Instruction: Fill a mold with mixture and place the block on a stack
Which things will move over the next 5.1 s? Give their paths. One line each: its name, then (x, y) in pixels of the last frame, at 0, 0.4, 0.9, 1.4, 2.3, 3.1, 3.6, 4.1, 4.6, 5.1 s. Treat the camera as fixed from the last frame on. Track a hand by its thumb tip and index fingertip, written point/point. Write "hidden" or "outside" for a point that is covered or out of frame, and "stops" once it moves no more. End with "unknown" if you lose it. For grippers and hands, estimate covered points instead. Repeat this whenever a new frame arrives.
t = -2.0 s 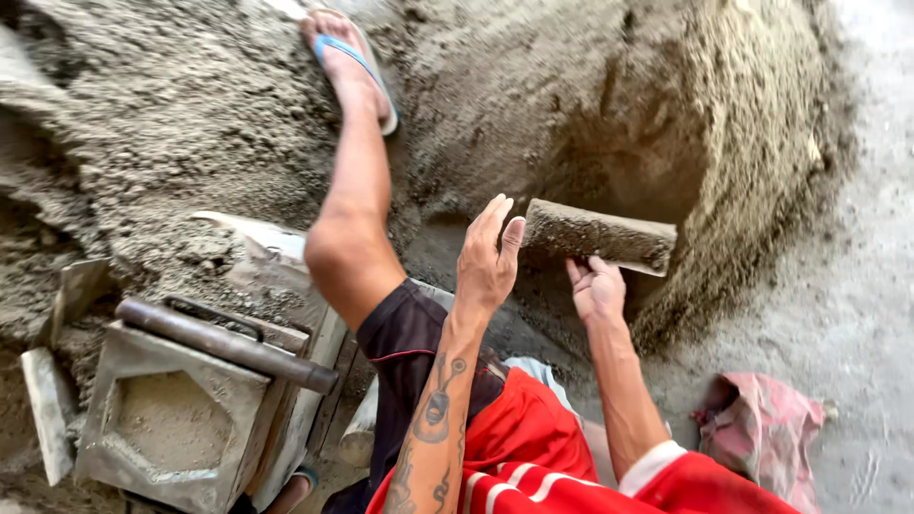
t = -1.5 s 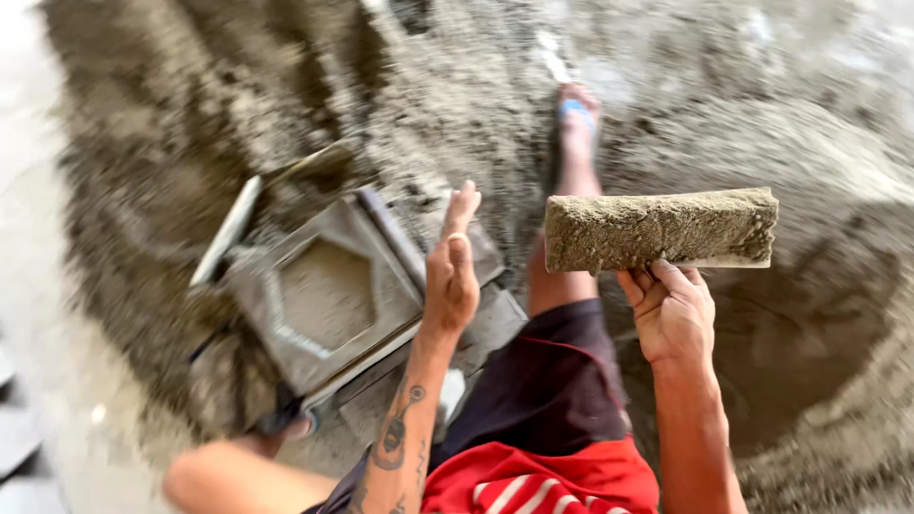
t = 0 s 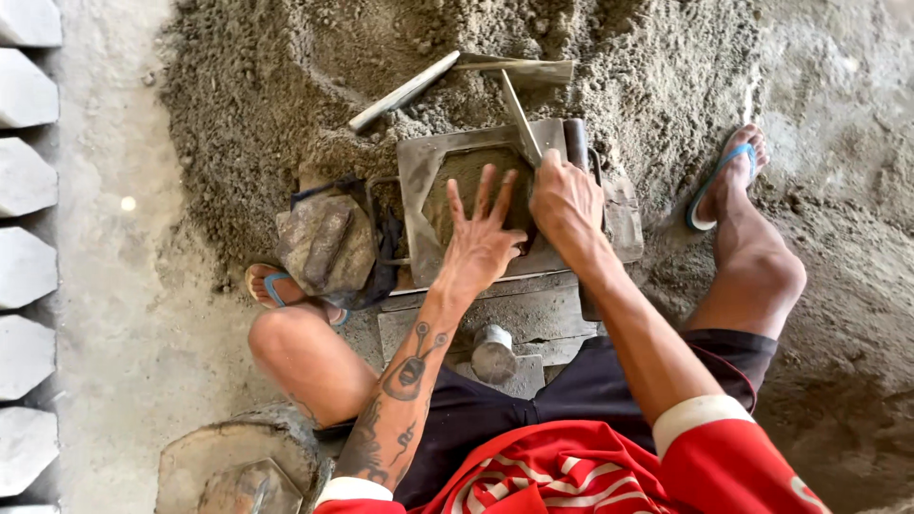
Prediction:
flat rectangular metal scraper plate: (526, 131) (531, 130) (536, 130) (539, 130) (472, 210) (599, 182) (582, 194) (595, 193) stops
left hand: (514, 250)/(529, 240) (519, 250)/(530, 235) (517, 205)/(514, 206) (532, 242)/(518, 217) (390, 155)/(376, 137) (480, 255)/(483, 247) (481, 246)/(476, 245) (476, 254)/(477, 247) (472, 241)/(475, 241) (478, 239)/(474, 242)
right hand: (543, 177)/(550, 181) (548, 170)/(553, 176) (552, 171)/(556, 180) (552, 167)/(559, 176) (484, 235)/(514, 244) (600, 199)/(622, 228) (587, 205)/(607, 230) (602, 206)/(623, 230) (604, 211)/(627, 234) (602, 212)/(623, 239)

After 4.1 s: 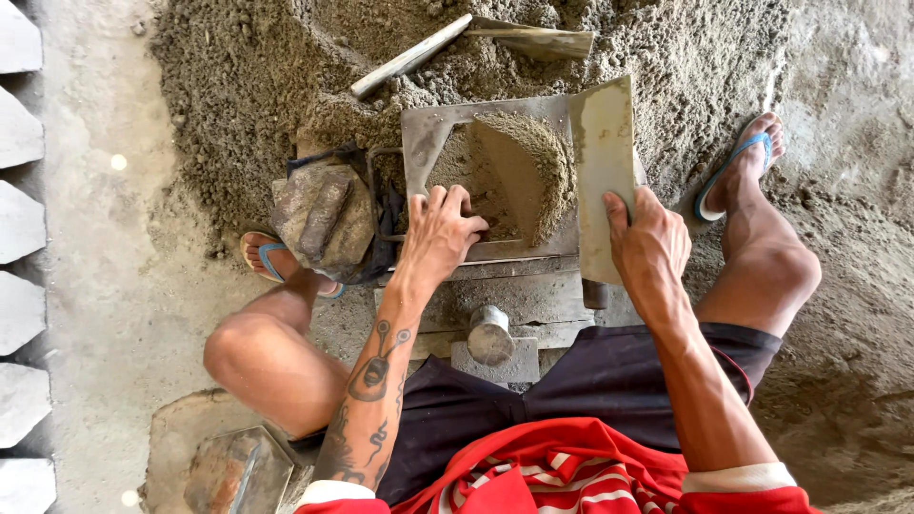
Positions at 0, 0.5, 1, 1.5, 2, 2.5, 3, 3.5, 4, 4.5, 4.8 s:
flat rectangular metal scraper plate: (604, 180) (608, 184) (606, 187) (613, 189) (617, 196) (568, 187) (492, 156) (512, 169) (518, 185) (507, 187) (475, 199)
left hand: (476, 236)/(478, 230) (472, 223)/(476, 223) (479, 221)/(475, 224) (479, 228)/(479, 222) (485, 223)/(478, 216) (446, 170)/(439, 137) (412, 166)/(391, 120) (403, 170)/(399, 128) (451, 173)/(437, 133) stops
right hand: (610, 194)/(629, 220) (611, 200)/(633, 225) (609, 200)/(628, 229) (620, 199)/(636, 232) (624, 201)/(634, 236) (569, 196)/(577, 226) (537, 172)/(535, 172) (551, 186)/(557, 196) (543, 186)/(543, 218) (517, 196)/(525, 223) (496, 205)/(491, 215)

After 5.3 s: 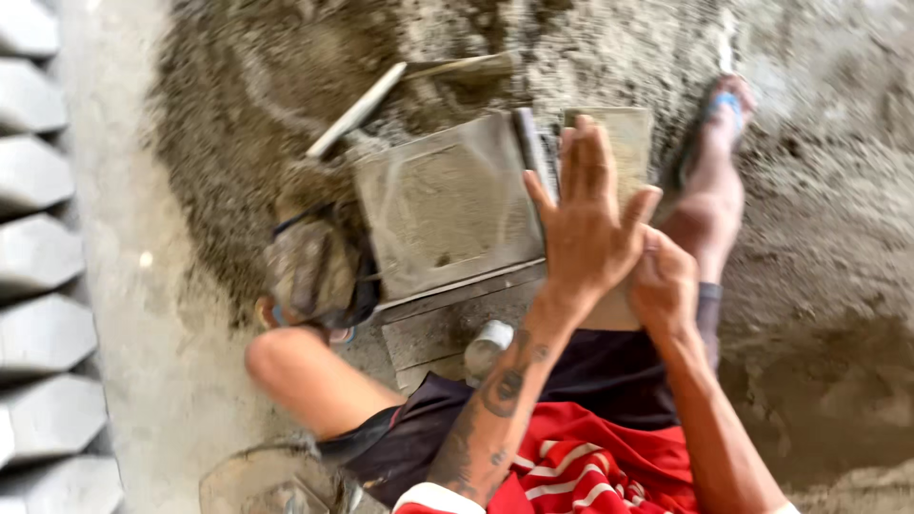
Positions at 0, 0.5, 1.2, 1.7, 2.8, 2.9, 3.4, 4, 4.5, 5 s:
flat rectangular metal scraper plate: (611, 193) (848, 400) (857, 394) stops
left hand: (648, 188)/(594, 128) outside/(888, 271) (880, 301)/(817, 289) outside/(901, 277) (311, 226)/(358, 197) (318, 224)/(366, 196) (340, 211)/(381, 191) (305, 222)/(361, 193) (329, 209)/(379, 190) (343, 206)/(388, 189)
right hand: (636, 236)/(624, 231) (892, 404)/(862, 424) outside (896, 323)/(886, 317) (438, 280)/(451, 236) (424, 299)/(439, 239) (434, 305)/(442, 252) (403, 318)/(415, 262) (426, 309)/(432, 253) (418, 312)/(428, 255)

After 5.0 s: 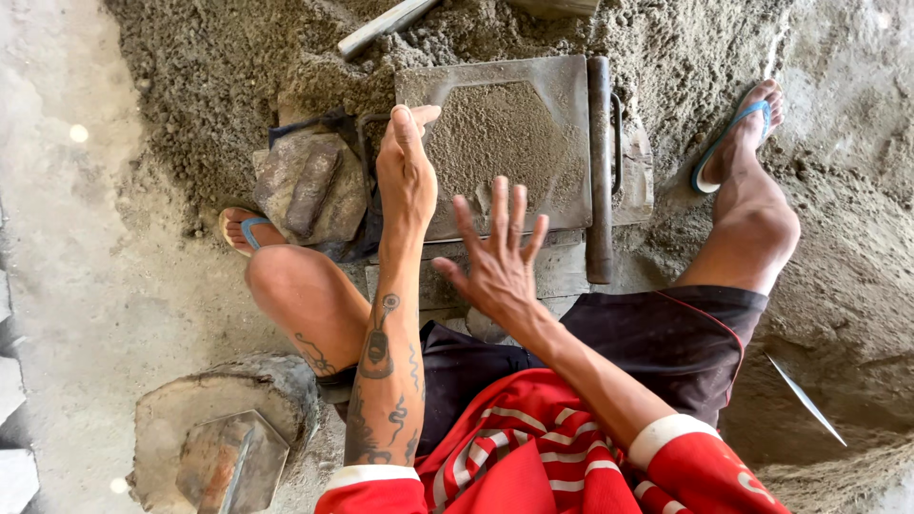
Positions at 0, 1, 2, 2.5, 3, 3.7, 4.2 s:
hexagonal metal press lid with handle: (310, 188) (310, 188) (303, 184) (318, 127) (499, 143) (492, 147) (488, 154)
left hand: (397, 117)/(441, 110) (527, 151)/(512, 97) (329, 206)/(292, 193) (341, 156)/(302, 113) (493, 168)/(494, 129) (487, 176)/(489, 130) (480, 172)/(474, 135)
right hand: (437, 258)/(460, 198) (639, 137)/(565, 112) (345, 181)/(319, 160) (379, 152)/(352, 95) (527, 175)/(531, 123) (521, 177)/(524, 127) (537, 178)/(568, 137)

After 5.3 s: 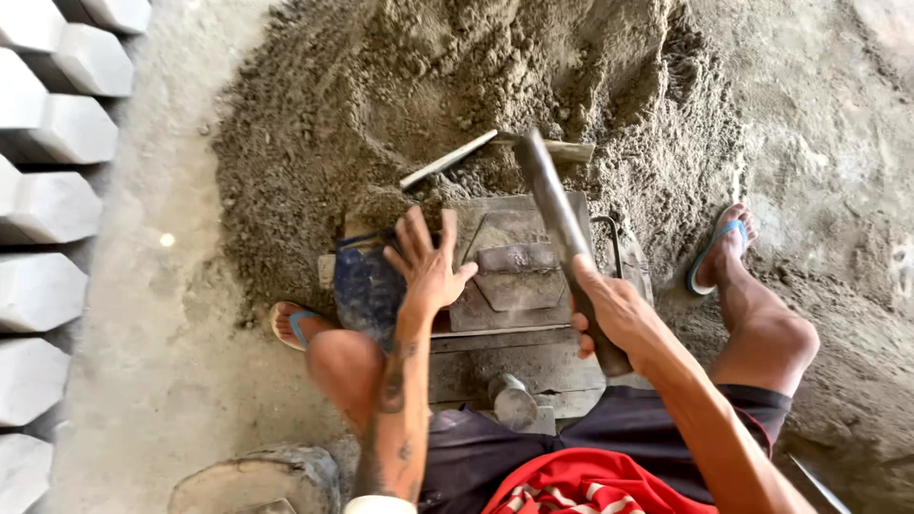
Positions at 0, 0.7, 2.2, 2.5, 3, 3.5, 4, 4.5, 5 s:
heavy steel rod: (574, 254) (569, 237) (547, 295) (536, 267) (553, 296) (530, 291) (631, 318) (642, 265) (642, 274)
left hand: (476, 258)/(423, 213) (489, 293)/(478, 230) (487, 290)/(482, 228) (486, 293)/(480, 225) (484, 292)/(478, 226) (483, 294)/(477, 227) (483, 293)/(477, 230) (483, 292)/(472, 230) (432, 235)/(411, 230)
right hand: (571, 262)/(572, 315) (572, 288)/(551, 331) (553, 292)/(543, 339) (535, 302)/(534, 348) (555, 315)/(550, 359) (535, 305)/(532, 351) (635, 320)/(617, 360) (636, 303)/(636, 338) (637, 258)/(643, 259)

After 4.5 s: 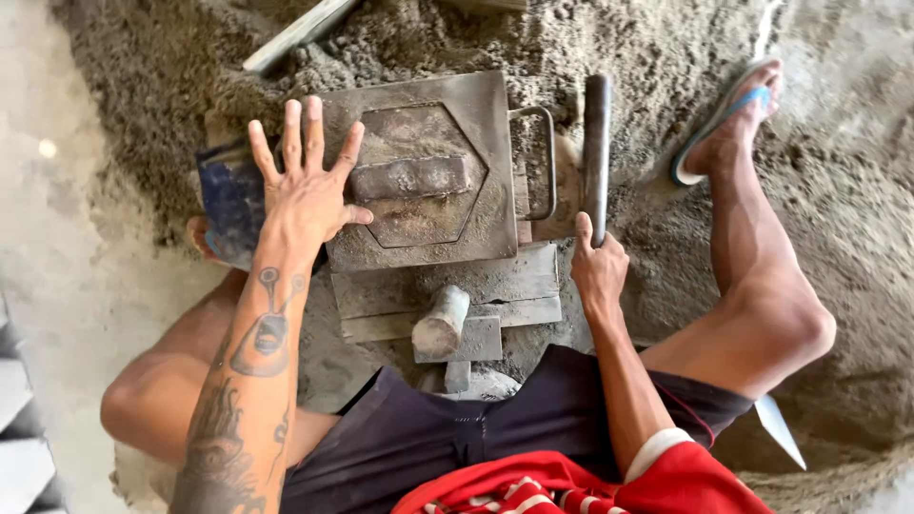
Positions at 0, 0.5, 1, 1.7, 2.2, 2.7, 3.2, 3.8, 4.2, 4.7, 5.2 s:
square metal mold with hexagonal cavity and handles: (414, 171) (414, 171) (433, 249) (450, 334) (463, 304) (429, 294) stops
hexagonal metal press lid with handle: (411, 176) (411, 176) (429, 257) (431, 359) (431, 359) (431, 359) (432, 356) (407, 364) (202, 263) (206, 205) (160, 313)
left hand: (379, 214)/(358, 128) (295, 142)/(276, 132) (299, 247)/(333, 271) (331, 320)/(348, 336) (366, 295)/(373, 307) (432, 377)/(414, 324) (430, 374)/(433, 346) (420, 380)/(415, 349) (250, 274)/(221, 251) (251, 213)/(220, 200) (418, 411)/(410, 308)
right hand: (582, 215)/(580, 257) (580, 160)/(590, 161) (542, 179)/(536, 193) (547, 271)/(549, 274) (536, 270)/(536, 282) (460, 337)/(446, 312) (455, 375)/(442, 341) (438, 372)/(425, 344) (253, 253)/(230, 242) (268, 206)/(232, 186) (419, 310)/(374, 279)

